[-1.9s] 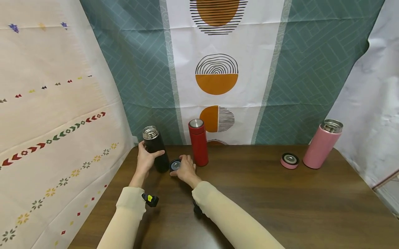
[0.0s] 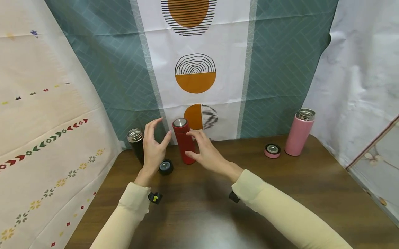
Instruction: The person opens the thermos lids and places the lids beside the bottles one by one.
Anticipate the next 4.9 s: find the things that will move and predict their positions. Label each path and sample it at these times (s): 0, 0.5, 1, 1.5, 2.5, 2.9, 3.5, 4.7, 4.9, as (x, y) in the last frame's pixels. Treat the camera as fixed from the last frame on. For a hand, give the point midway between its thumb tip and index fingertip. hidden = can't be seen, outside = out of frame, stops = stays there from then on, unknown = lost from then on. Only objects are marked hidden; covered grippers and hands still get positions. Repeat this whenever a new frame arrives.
red thermos bottle: (185, 145) (185, 145) (185, 145) (185, 145) (186, 145) (186, 145) (191, 146) (224, 168) (227, 171)
red thermos lid: (180, 124) (180, 124) (180, 124) (180, 124) (181, 125) (181, 125) (188, 124) (224, 145) (226, 147)
left hand: (165, 124) (177, 121) (177, 119) (179, 119) (173, 119) (172, 119) (175, 118) (217, 136) (219, 140)
right hand: (184, 143) (198, 138) (198, 134) (197, 132) (184, 134) (181, 135) (187, 136) (223, 157) (224, 159)

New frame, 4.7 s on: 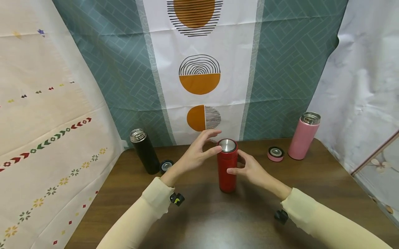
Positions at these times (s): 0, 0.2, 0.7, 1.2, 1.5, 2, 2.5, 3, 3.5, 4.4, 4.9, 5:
red thermos bottle: (227, 172) (229, 174) (230, 178) (229, 181) stops
red thermos lid: (227, 147) (229, 150) (230, 153) (229, 157) stops
left hand: (220, 139) (222, 143) (226, 147) (229, 152) (230, 155) stops
right hand: (225, 160) (227, 162) (227, 166) (227, 169) stops

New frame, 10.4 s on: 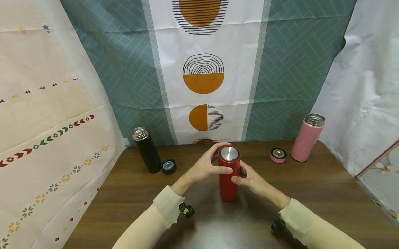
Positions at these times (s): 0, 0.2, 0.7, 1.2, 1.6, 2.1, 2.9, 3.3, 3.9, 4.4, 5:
red thermos lid: (229, 155) (229, 155) (229, 155) (229, 155) (229, 155) (229, 155) (229, 155) (229, 155) (228, 155) (228, 153) (219, 147)
left hand: (230, 156) (229, 155) (230, 155) (231, 156) (230, 155) (230, 155) (231, 157) (230, 155) (230, 156) (232, 154) (221, 145)

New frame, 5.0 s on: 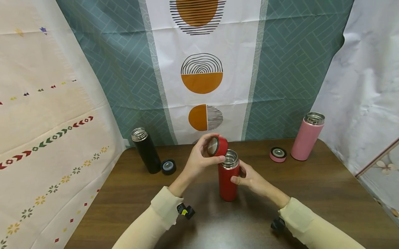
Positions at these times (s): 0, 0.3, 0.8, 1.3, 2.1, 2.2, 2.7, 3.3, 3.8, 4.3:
red thermos bottle: (228, 180) (228, 180) (232, 173) (238, 167) (259, 156) (263, 154) (289, 153) (315, 159) (324, 160) (326, 160)
red thermos lid: (218, 147) (210, 144) (206, 146) (216, 151) (234, 154) (236, 155) (253, 158) (273, 159) (285, 164) (290, 168)
left hand: (220, 145) (212, 142) (207, 144) (213, 148) (234, 152) (237, 154) (253, 158) (275, 159) (288, 164) (292, 168)
right hand: (225, 168) (225, 169) (228, 164) (236, 156) (259, 144) (263, 143) (290, 144) (315, 147) (323, 146) (327, 144)

